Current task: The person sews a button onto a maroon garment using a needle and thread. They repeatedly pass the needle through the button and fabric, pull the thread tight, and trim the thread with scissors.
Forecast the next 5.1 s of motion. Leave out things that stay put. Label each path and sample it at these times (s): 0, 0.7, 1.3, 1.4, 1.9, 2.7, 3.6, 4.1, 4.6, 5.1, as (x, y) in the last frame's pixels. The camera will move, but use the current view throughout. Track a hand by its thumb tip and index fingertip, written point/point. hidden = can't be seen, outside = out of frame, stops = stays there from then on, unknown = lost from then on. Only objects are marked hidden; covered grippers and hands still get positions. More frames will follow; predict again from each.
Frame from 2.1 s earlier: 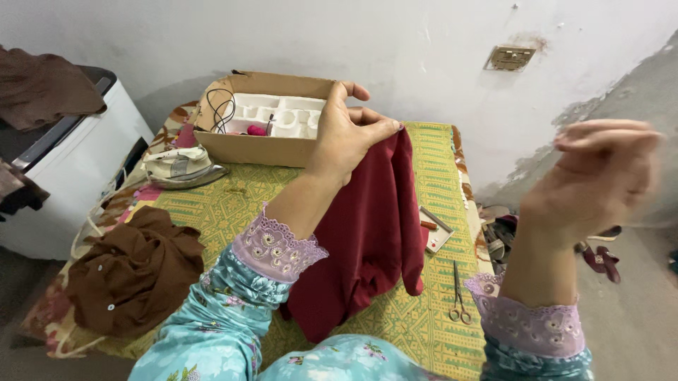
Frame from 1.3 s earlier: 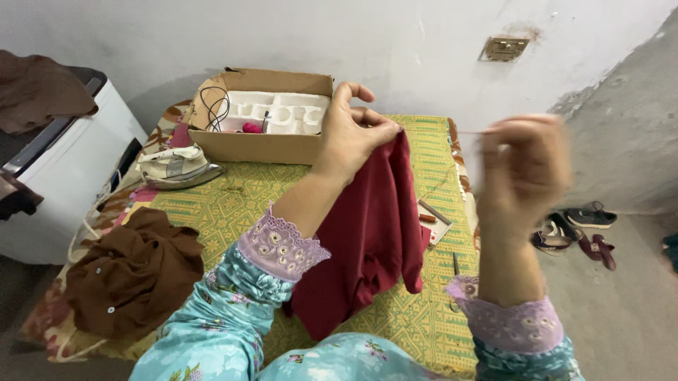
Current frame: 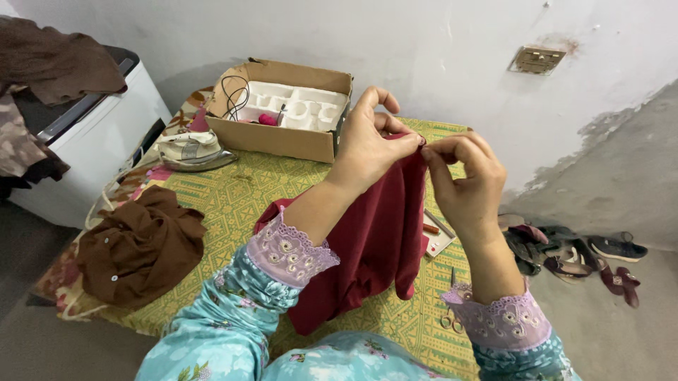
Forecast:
needle with red thread: (425, 149) (456, 159) (440, 150) (441, 149) (439, 146) hidden (443, 168) (492, 134) (541, 122) (433, 161)
left hand: (420, 135)/(397, 108) (421, 134)/(404, 108) (423, 134)/(406, 103) (425, 134)/(412, 101) (427, 133)/(418, 97) (426, 130)/(433, 103) (438, 162)/(433, 120) (435, 159)/(446, 104) (424, 155)/(437, 78) (429, 156)/(439, 83)
right hand: (429, 148)/(434, 150) (467, 142)/(466, 142) (449, 163)/(443, 142) (449, 162)/(442, 141) (448, 161)/(439, 137) (433, 150)/(434, 143) (454, 149)/(446, 148) (543, 94)/(534, 105) (600, 106)/(622, 100) (440, 167)/(434, 161)

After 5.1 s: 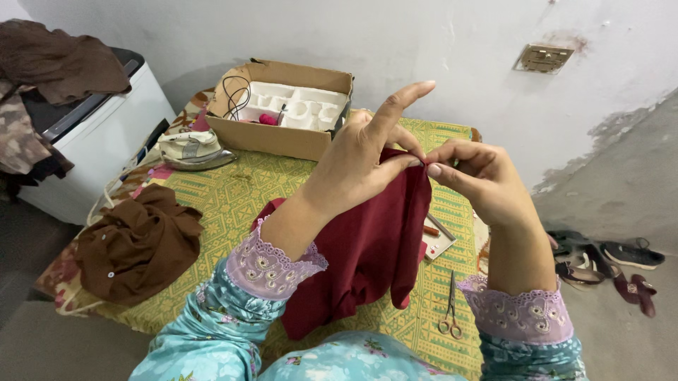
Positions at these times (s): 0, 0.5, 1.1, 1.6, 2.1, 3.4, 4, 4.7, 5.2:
needle with red thread: (426, 164) (506, 135) (425, 161) (510, 126) (424, 161) (431, 158) (436, 163) (442, 168) (441, 176)
left hand: (420, 160)/(426, 85) (417, 157)/(419, 77) (417, 158)/(422, 76) (414, 156)/(415, 72) (420, 159)/(423, 73) (412, 150)/(401, 85) (416, 158)/(412, 86) (423, 168)/(429, 110) (426, 169)/(431, 108)
right hand: (433, 170)/(427, 164) (525, 110)/(530, 106) (435, 162)/(435, 161) (533, 106)/(532, 103) (429, 163)/(427, 161) (450, 145)/(432, 140) (453, 159)/(449, 151) (454, 163)/(453, 161) (448, 166)/(443, 157)

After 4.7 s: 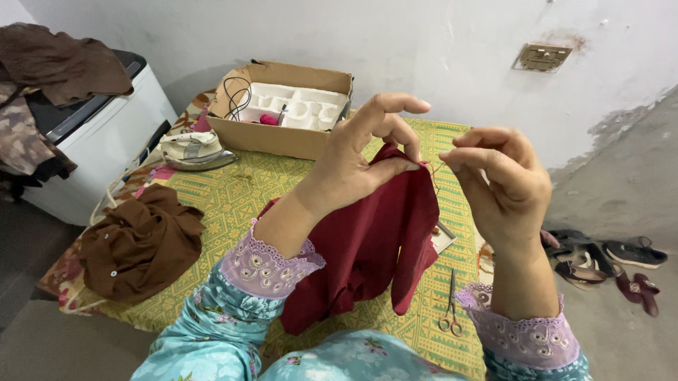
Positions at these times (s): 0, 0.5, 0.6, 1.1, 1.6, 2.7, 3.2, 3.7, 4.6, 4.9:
needle with red thread: (439, 166) (438, 174) (438, 172) (431, 171) (430, 176) hidden (418, 165) (539, 108) (417, 148) (421, 143)
small silvery button: hidden hidden hidden hidden hidden (423, 161) hidden hidden (403, 139) (405, 141)
left hand: (420, 166)/(425, 108) (423, 167)/(426, 106) (423, 167)/(424, 106) (420, 167)/(418, 92) (419, 176)/(423, 113) (414, 163)/(402, 116) (410, 158)/(392, 111) (396, 138)/(374, 97) (400, 139)/(378, 101) (401, 143)/(382, 103)
right hand: (451, 161)/(450, 158) (445, 164)/(440, 154) (445, 163)/(440, 155) (443, 161)/(438, 158) (436, 170)/(434, 165) (438, 165)/(461, 129) (421, 162)/(428, 157) (585, 102)/(605, 101) (430, 150)/(424, 132) (432, 136)/(435, 135)

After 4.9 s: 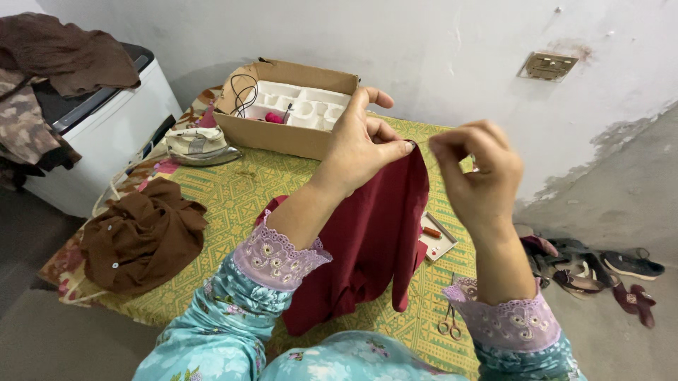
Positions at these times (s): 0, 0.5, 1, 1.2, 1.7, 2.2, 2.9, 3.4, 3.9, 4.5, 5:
needle with red thread: (428, 146) (451, 136) (413, 146) (464, 130) (435, 141) (408, 150) (424, 147) (456, 167) (417, 151) (415, 152) (408, 151)
left hand: (408, 145)/(390, 106) (404, 143)/(386, 106) (404, 147)/(389, 111) (396, 146)/(382, 111) (400, 143)/(385, 110) (399, 148)/(386, 117) (403, 149)/(390, 119) (399, 144)/(395, 120) (401, 137)/(391, 110) stops
right hand: (440, 140)/(442, 139) (458, 131)/(462, 131) (422, 150)/(424, 143) (486, 121)/(487, 134) (436, 153)/(445, 142) (417, 150)/(423, 146) (434, 144)/(440, 147) (478, 134)/(468, 135) (426, 160)/(425, 146) (424, 161)/(420, 149) (416, 162)/(415, 149)

